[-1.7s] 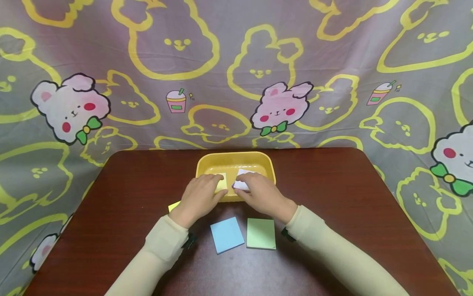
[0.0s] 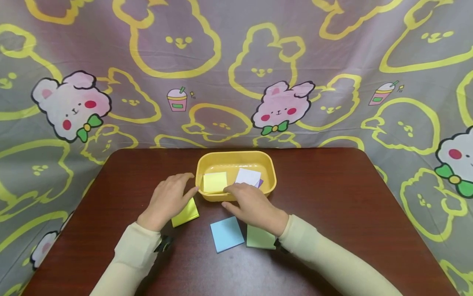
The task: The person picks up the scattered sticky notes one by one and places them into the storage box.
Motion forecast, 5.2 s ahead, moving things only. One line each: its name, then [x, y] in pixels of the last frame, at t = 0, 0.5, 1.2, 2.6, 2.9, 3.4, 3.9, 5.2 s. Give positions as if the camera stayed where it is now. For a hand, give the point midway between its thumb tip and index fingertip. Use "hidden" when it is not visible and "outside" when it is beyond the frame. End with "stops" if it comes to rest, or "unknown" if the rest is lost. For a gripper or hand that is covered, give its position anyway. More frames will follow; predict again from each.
bright yellow sticky note pad: [185, 212] [185, 212] [185, 212] [182, 210] [182, 210] [179, 209] [179, 206] [176, 195]
left hand: [195, 183] [190, 189] [189, 199] [188, 203] [184, 199] [180, 196] [179, 194] [175, 183]
right hand: [223, 199] [217, 203] [214, 209] [212, 209] [212, 209] [212, 207] [212, 205] [212, 197]

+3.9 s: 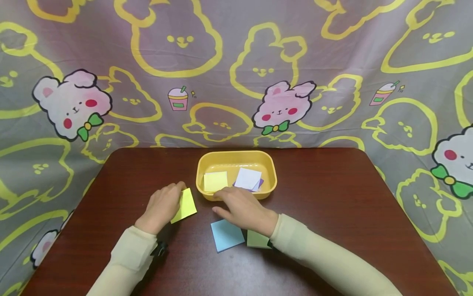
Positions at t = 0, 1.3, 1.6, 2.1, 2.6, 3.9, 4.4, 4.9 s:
bright yellow sticky note pad: [181, 206] [177, 195] [176, 191] [177, 188] [178, 184] [192, 172] [203, 169] [213, 169]
left hand: [180, 194] [176, 183] [175, 179] [177, 174] [178, 170] [192, 159] [202, 156] [211, 158]
right hand: [213, 204] [213, 197] [213, 195] [214, 193] [215, 191] [223, 182] [227, 180] [231, 178]

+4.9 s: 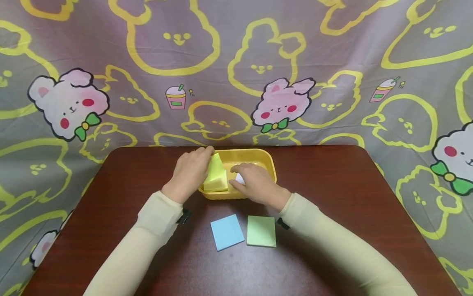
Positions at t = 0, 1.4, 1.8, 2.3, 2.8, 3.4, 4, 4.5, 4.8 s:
bright yellow sticky note pad: [211, 169] [219, 179] [220, 180] stops
left hand: [210, 157] [220, 171] [223, 173] [226, 175] [226, 175] [229, 175] [233, 175] [235, 178] [237, 182]
right hand: [230, 177] [234, 176] [234, 176] [234, 176] [235, 177] [237, 178] [241, 181] [244, 185] [246, 189]

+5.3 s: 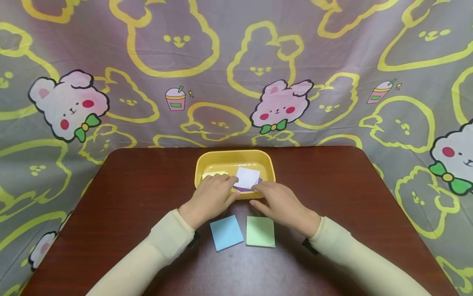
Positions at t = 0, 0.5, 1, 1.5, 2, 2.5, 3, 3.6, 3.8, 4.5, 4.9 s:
light green sticky note pad: [260, 231] [260, 231] [260, 231] [260, 231] [260, 231] [261, 232] [261, 233] [262, 230] [263, 228] [265, 222] [266, 219]
left hand: [237, 188] [240, 195] [243, 201] [246, 210] [245, 214] [242, 217] [242, 217] [242, 216] [242, 214] [244, 212] [245, 211]
right hand: [251, 198] [253, 204] [254, 215] [252, 222] [252, 227] [254, 229] [255, 230] [256, 223] [256, 222] [258, 216] [261, 213]

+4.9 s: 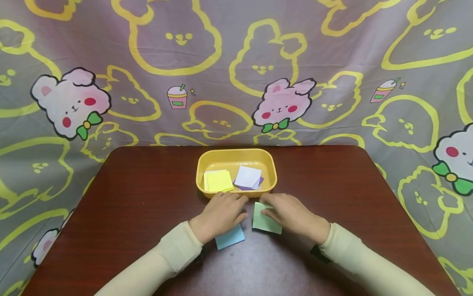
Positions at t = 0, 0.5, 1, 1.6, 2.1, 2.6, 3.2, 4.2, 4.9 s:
light green sticky note pad: [268, 218] [269, 214] [269, 209] [268, 205] [268, 200] [268, 196] [266, 189] [261, 177] [259, 175]
left hand: [247, 210] [249, 209] [250, 204] [250, 198] [248, 194] [246, 188] [243, 183] [238, 176] [236, 175]
right hand: [262, 212] [263, 208] [263, 202] [262, 196] [262, 192] [262, 188] [261, 180] [257, 168] [254, 166]

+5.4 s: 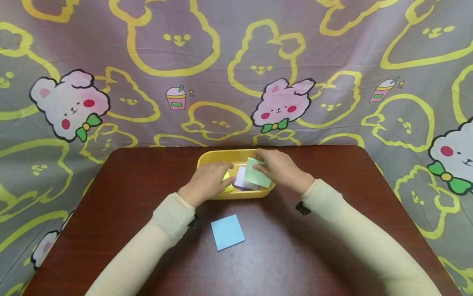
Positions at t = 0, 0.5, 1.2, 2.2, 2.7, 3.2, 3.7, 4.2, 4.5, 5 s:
left hand: [233, 173] [230, 173] [228, 177] [227, 177] [228, 177] [228, 176] [227, 178] [226, 179] [226, 180] [228, 185]
right hand: [253, 164] [251, 164] [249, 173] [248, 170] [249, 170] [247, 172] [245, 175] [244, 179] [243, 181] [242, 187]

